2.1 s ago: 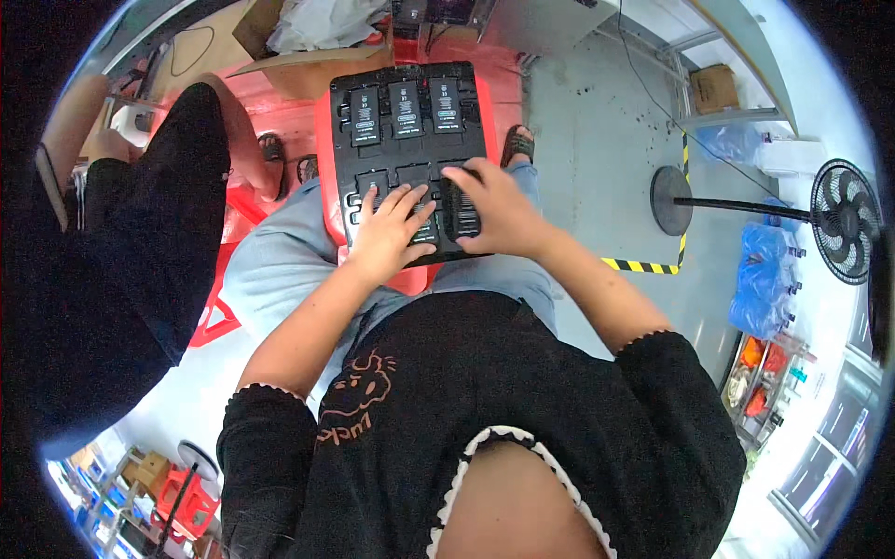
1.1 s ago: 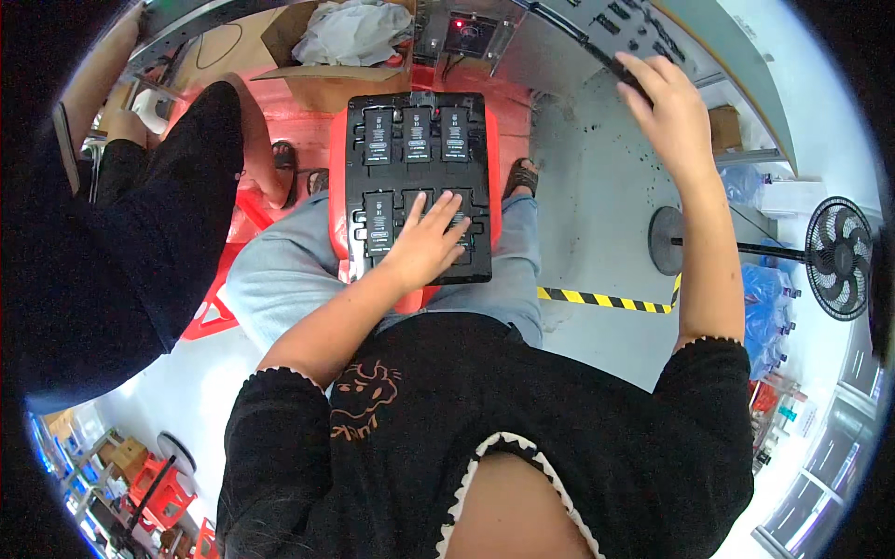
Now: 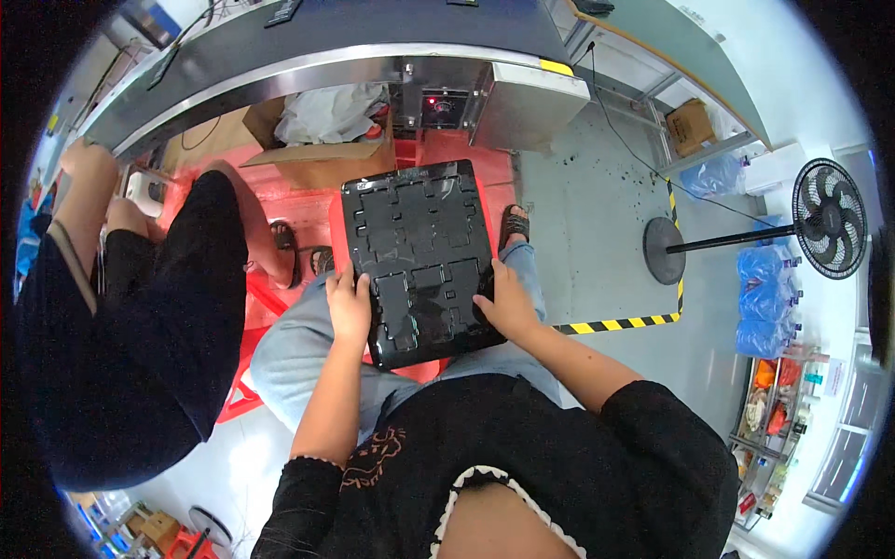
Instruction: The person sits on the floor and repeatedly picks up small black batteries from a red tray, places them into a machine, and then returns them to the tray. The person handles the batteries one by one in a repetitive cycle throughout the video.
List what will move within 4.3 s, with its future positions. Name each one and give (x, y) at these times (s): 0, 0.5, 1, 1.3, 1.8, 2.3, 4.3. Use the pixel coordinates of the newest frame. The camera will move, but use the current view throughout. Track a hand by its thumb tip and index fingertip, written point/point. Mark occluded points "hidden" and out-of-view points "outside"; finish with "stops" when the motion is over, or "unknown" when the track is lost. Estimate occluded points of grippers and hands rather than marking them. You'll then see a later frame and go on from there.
black phone battery: (463, 3) (529, 2) (540, 67) (417, 214) hidden hidden (407, 212)
black phone battery: hidden hidden hidden hidden (528, 3) (571, 62) (443, 205)
left hand: (364, 278)/(350, 262) (351, 288)/(339, 266) (361, 291)/(338, 270) (374, 273)/(348, 248) (429, 248)/(427, 221) (410, 251)/(417, 228) (413, 33)/outside
right hand: (475, 296)/(494, 262) outside (550, 50)/(541, 47) (423, 203)/(427, 191) outside (573, 51)/(548, 53) (435, 298)/(436, 295)

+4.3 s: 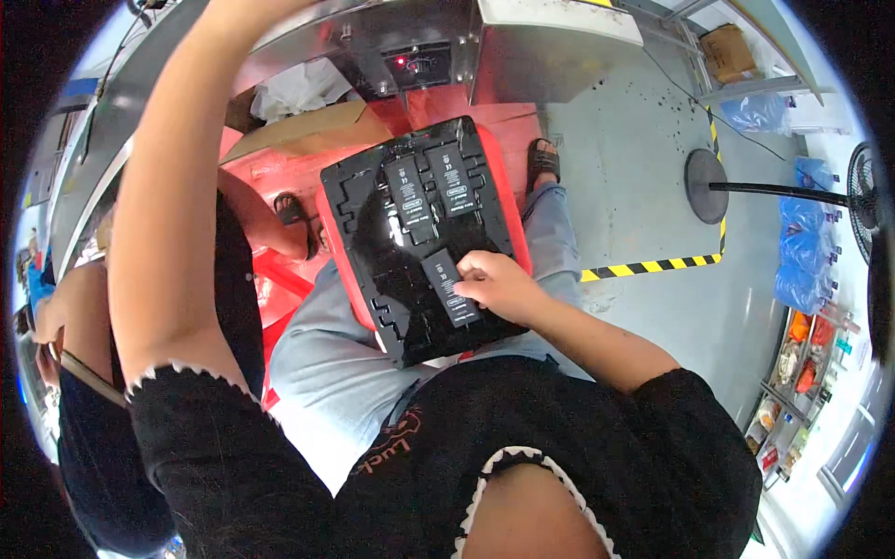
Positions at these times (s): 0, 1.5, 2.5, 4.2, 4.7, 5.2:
black phone battery: (450, 286) (413, 298) (401, 302) stops
black phone battery: hidden hidden hidden (488, 281) (488, 273) (489, 262)
right hand: (455, 286)/(458, 279) (455, 305)/(457, 291) (444, 293)/(436, 271) (494, 295)/(509, 289) (495, 291)/(504, 271) (499, 296)/(485, 266)

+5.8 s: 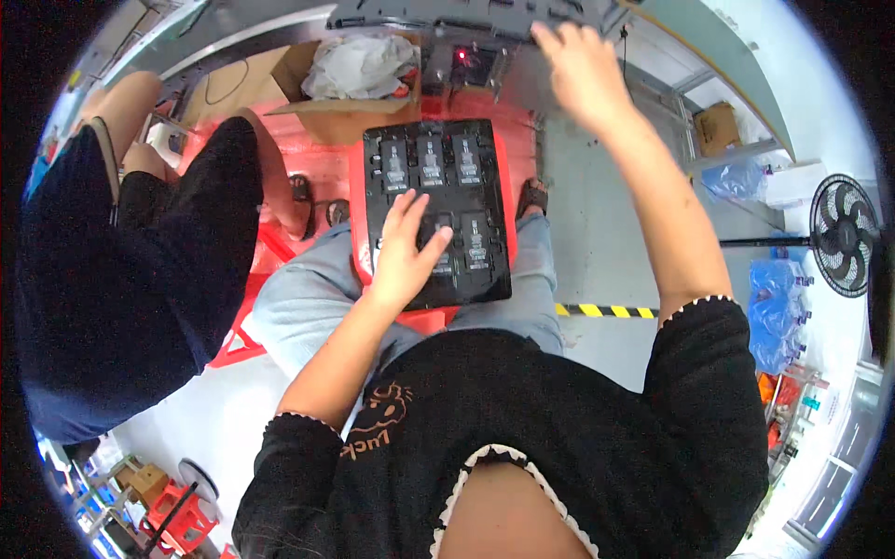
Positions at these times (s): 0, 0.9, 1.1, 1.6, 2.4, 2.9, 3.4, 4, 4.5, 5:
black plastic tray: (454, 14) (431, 210) stops
black phone battery: hidden hidden hidden hidden outside (453, 150) (421, 164) stops
black phone battery: hidden hidden hidden hidden outside (400, 55) (383, 171) stops
black phone battery: hidden hidden hidden hidden hidden hidden hidden outside outside (474, 99)
left hand: (444, 235)/(421, 197) (370, 237)/(361, 232) (372, 247)/(360, 246) (572, 538)/(637, 508) outside outside (381, 195)/(392, 125) (383, 178)/(388, 132) outside outside
right hand: (565, 63)/(536, 25) (457, 269)/(454, 233) (459, 270)/(452, 239) (493, 128)/(498, 82) (574, 3)/outside (457, 185)/(441, 114) (442, 188)/(439, 147) outside outside (490, 167)/(442, 89)

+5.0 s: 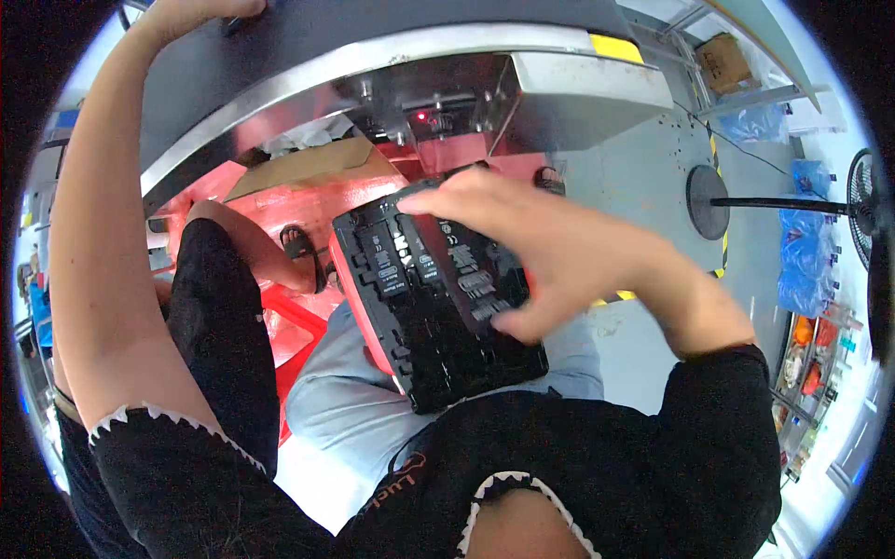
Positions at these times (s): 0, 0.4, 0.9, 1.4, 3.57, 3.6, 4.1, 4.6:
black phone battery: (468, 273) (469, 231) stops
black phone battery: (243, 20) (287, 114) (416, 352) stops
black phone battery: hidden hidden hidden hidden (464, 353) (464, 349) (470, 341) (458, 327)
left hand: (256, 13)/outside (307, 153)/(259, 23) (438, 373)/(422, 327) (446, 363)/(432, 328) (469, 377)/(465, 314) (472, 377)/(467, 318) (472, 352)/(460, 314) (481, 355)/(471, 318)
right hand: (508, 299)/(412, 201) (480, 249)/(445, 198) (465, 229)/(458, 202) (470, 241)/(465, 206) (498, 306)/(480, 294) (498, 305)/(480, 293) (497, 310)/(486, 295) (496, 357)/(491, 321)

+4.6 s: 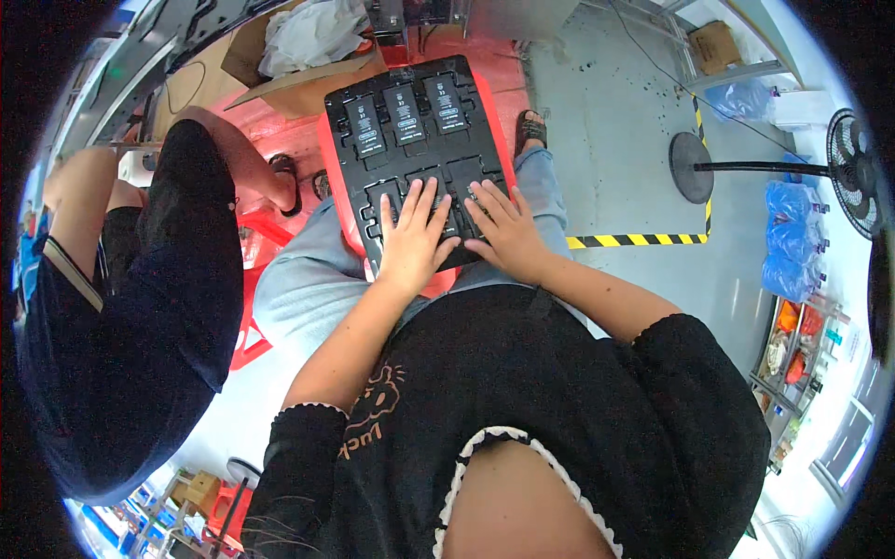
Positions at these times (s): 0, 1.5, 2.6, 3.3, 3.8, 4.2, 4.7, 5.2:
black plastic tray: hidden (427, 139) (422, 166) stops
black phone battery: hidden hidden outside outside (420, 118) (423, 114) (406, 112) (406, 112)
black phone battery: hidden hidden outside outside (334, 81) (370, 129) (375, 132) (364, 124)
left hand: (453, 241)/(446, 196) (251, 84)/(275, 73) (307, 102)/(282, 76) unknown
right hand: (469, 247)/(466, 204) (547, 188)/(536, 174) unknown

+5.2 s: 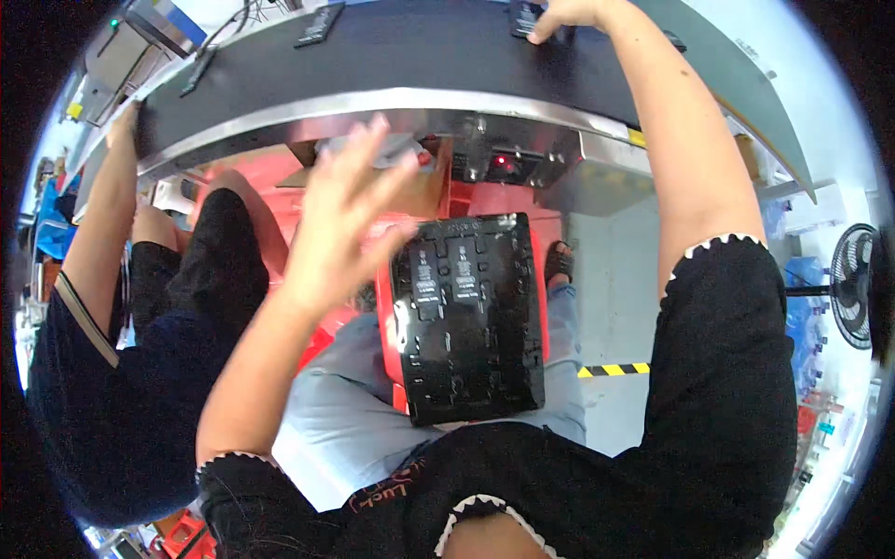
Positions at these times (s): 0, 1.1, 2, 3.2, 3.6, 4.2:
black phone battery: (526, 18) (501, 275) (498, 265) stops
black phone battery: (319, 24) (434, 291) (434, 362) stops
black phone battery: hidden hidden hidden (593, 262) (506, 364) (513, 359)
left hand: (398, 226)/(411, 157) (416, 327)/(444, 236) (447, 393)/(454, 356) unknown
right hand: (534, 46)/(514, 18) (507, 293)/(486, 254) (506, 228)/(493, 194) (607, 252)/(582, 211) (497, 359)/(487, 340) (514, 387)/(504, 347)

